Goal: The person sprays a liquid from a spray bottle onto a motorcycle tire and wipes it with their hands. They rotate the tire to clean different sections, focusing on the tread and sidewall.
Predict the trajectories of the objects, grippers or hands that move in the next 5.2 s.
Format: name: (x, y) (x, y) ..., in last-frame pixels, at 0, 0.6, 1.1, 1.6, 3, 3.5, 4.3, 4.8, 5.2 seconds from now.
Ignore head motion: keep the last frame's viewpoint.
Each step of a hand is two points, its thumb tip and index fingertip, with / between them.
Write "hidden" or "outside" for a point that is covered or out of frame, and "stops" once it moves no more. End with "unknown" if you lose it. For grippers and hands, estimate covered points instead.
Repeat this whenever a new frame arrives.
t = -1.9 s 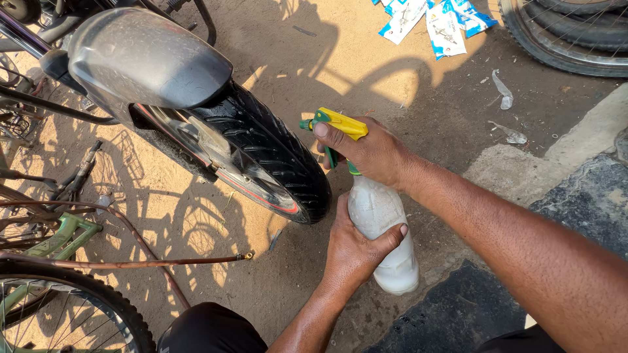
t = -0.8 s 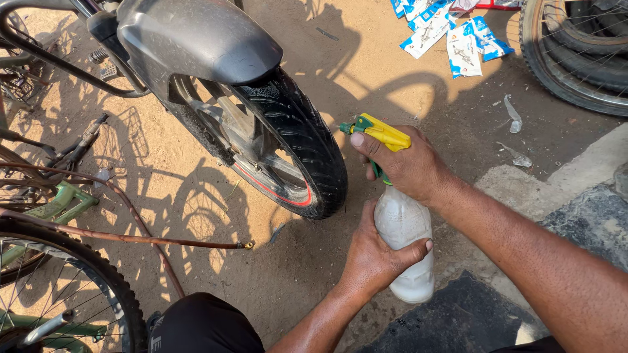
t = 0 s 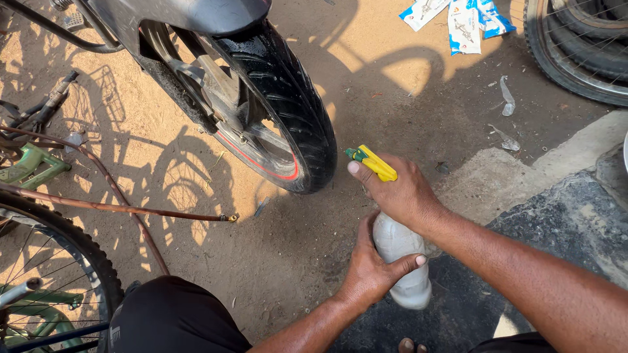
spray bottle with yellow-green trigger: (395, 230) (271, 205) (238, 158) (221, 123) (270, 249) (280, 259) (280, 257) (284, 258) (287, 241)
motorcycle front wheel with red rim stripe: (253, 108) (210, 92) (197, 77) (205, 79) (207, 90) (208, 90) (231, 89) (251, 82) (253, 78)
left hand: (423, 256)/(383, 209) (279, 182)/(275, 174) (229, 117)/(239, 118) (202, 55)/(218, 65) (295, 196)/(288, 192) (305, 205)/(295, 199) (305, 203)/(295, 199) (306, 201)/(296, 199) (295, 184)/(287, 200)
right hand: (350, 171)/(369, 182) (311, 146)/(330, 115) (302, 94)/(323, 63) (297, 102)/(325, 58) (292, 102)/(322, 61) (290, 103)/(322, 60) (309, 139)/(346, 85) (321, 163)/(345, 131) (327, 162)/(352, 130)

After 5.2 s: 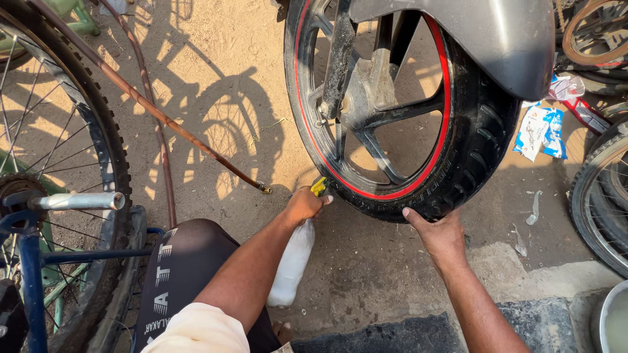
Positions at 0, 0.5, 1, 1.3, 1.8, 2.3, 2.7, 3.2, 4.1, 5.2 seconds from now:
spray bottle with yellow-green trigger: (297, 247) (300, 237) (295, 215) (292, 207) (296, 192) (292, 184) (291, 184) (288, 187) (279, 195) (287, 163)
left hand: (333, 199)/(314, 207) (324, 183)/(313, 194) (313, 161)/(303, 172) (306, 150)/(298, 159) (319, 141)/(304, 146) (322, 134)/(307, 130) (322, 135)/(308, 134) (312, 139)/(302, 145) (290, 139)/(285, 145) (288, 108)/(283, 114)

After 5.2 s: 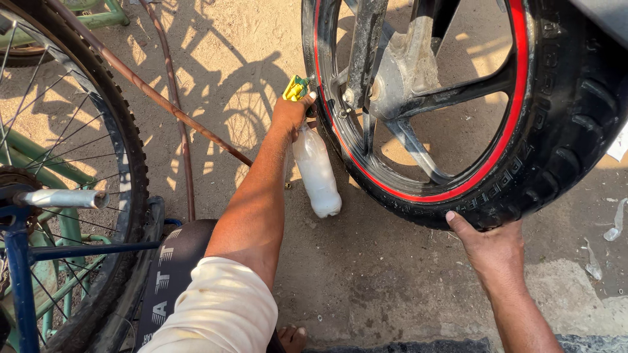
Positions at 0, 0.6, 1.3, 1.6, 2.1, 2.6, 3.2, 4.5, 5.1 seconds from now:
spray bottle with yellow-green trigger: (312, 157) (312, 129) (309, 98) (317, 87) (322, 77) (317, 78) (295, 103) (302, 95) (297, 82)
left hand: (314, 98)/(308, 104) (312, 61)/(301, 63) (321, 20)/(306, 13) (328, 6)/outside outside outside (310, 31)/(284, 15) (330, 12)/outside outside
right hand: (448, 219)/(497, 200) (450, 217)/(493, 200) (451, 219)/(482, 208) (453, 219)/(485, 206) (452, 218)/(493, 205) (455, 220)/(487, 206) (452, 220)/(484, 209) (505, 146)/(572, 133) (504, 147)/(576, 136)

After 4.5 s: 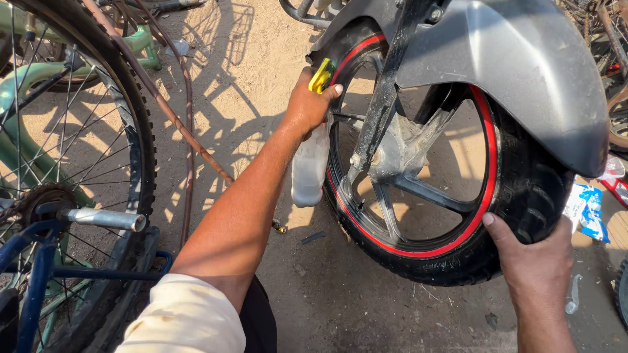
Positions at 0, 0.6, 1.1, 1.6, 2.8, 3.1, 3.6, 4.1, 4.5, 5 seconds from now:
spray bottle with yellow-green trigger: (310, 149) (307, 137) (301, 139) (308, 137) (287, 203) (283, 213) outside (414, 277) (423, 297) (393, 281)
motorcycle front wheel with red rim stripe: (427, 162) (429, 156) (426, 153) (430, 159) (421, 168) (441, 173) (366, 215) (350, 201) stops
left hand: (342, 87)/(323, 68) (338, 71)/(319, 52) (329, 75)/(309, 56) (340, 75)/(320, 48) (305, 145)/(288, 132) (308, 151)/(287, 121) (410, 352)/(391, 254) (470, 278)/(394, 206) outside/(371, 286) (406, 333)/(367, 279)
right hand: (484, 218)/(540, 214) (484, 218)/(544, 216) (438, 259)/(477, 241) (484, 219)/(534, 209) (483, 236)/(535, 223) (516, 245)/(524, 239) (429, 304)/(380, 272) (425, 312)/(420, 236) (424, 256)/(407, 238) (392, 229)/(382, 235)

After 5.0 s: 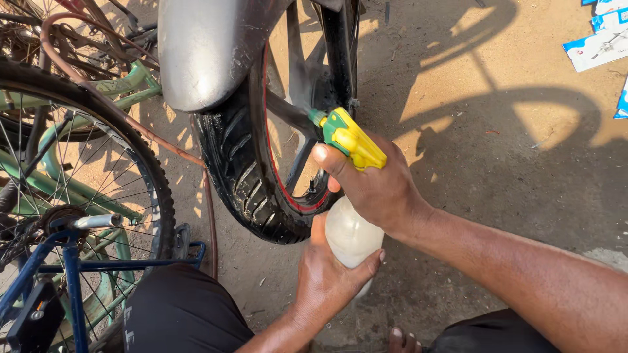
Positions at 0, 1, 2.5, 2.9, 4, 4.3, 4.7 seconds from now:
spray bottle with yellow-green trigger: (353, 211) (335, 219) (380, 264) (385, 270) (331, 161) (319, 127) (322, 122)
left hand: (381, 258)/(341, 216) (180, 166)/(217, 156) (208, 165)/(238, 156) (208, 169)/(238, 159) (250, 178)/(206, 141) (244, 177)/(204, 143) (238, 176)/(202, 143)
right hand: (323, 159)/(330, 169) (288, 177)/(303, 184) (320, 248)/(346, 241) (327, 252)/(347, 244) (283, 92)/(311, 101) (279, 56)/(299, 71) (281, 50)/(299, 50)

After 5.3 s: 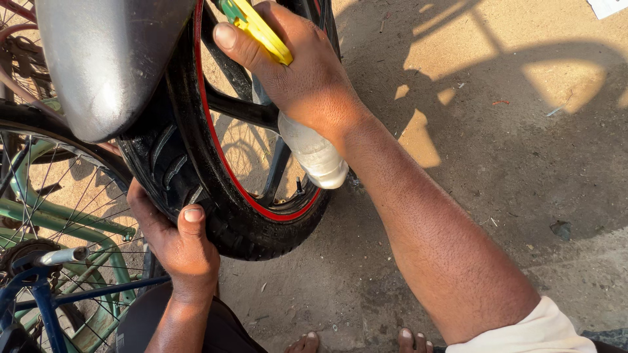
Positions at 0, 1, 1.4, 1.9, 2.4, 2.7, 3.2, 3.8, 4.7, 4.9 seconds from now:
spray bottle with yellow-green trigger: (299, 123) (403, 251) (372, 275) (376, 307) (357, 300) (364, 302) (358, 286) (360, 276) (372, 288) (389, 288)
motorcycle front wheel with red rim stripe: (231, 137) (261, 128) (260, 143) (241, 130) (232, 143) (240, 142) (259, 142) (258, 141) (238, 155) (238, 152)
left hand: (189, 210)/(155, 171) (215, 179)/(235, 184) (276, 145)/(303, 157) (269, 138)/(277, 151) (213, 126)/(245, 125) (248, 151)/(265, 156) (303, 172)/(304, 175) (295, 179)/(294, 183) (278, 179)/(287, 177) (277, 177)/(285, 176)
right hand: (225, 43)/(249, 48) (332, 247)/(353, 229) (335, 272)/(362, 259) (323, 280)/(351, 271) (312, 301)/(340, 280) (318, 293)/(348, 278) (328, 287)/(347, 263) (327, 283)/(347, 261) (327, 296)/(345, 272) (333, 291)/(357, 278)

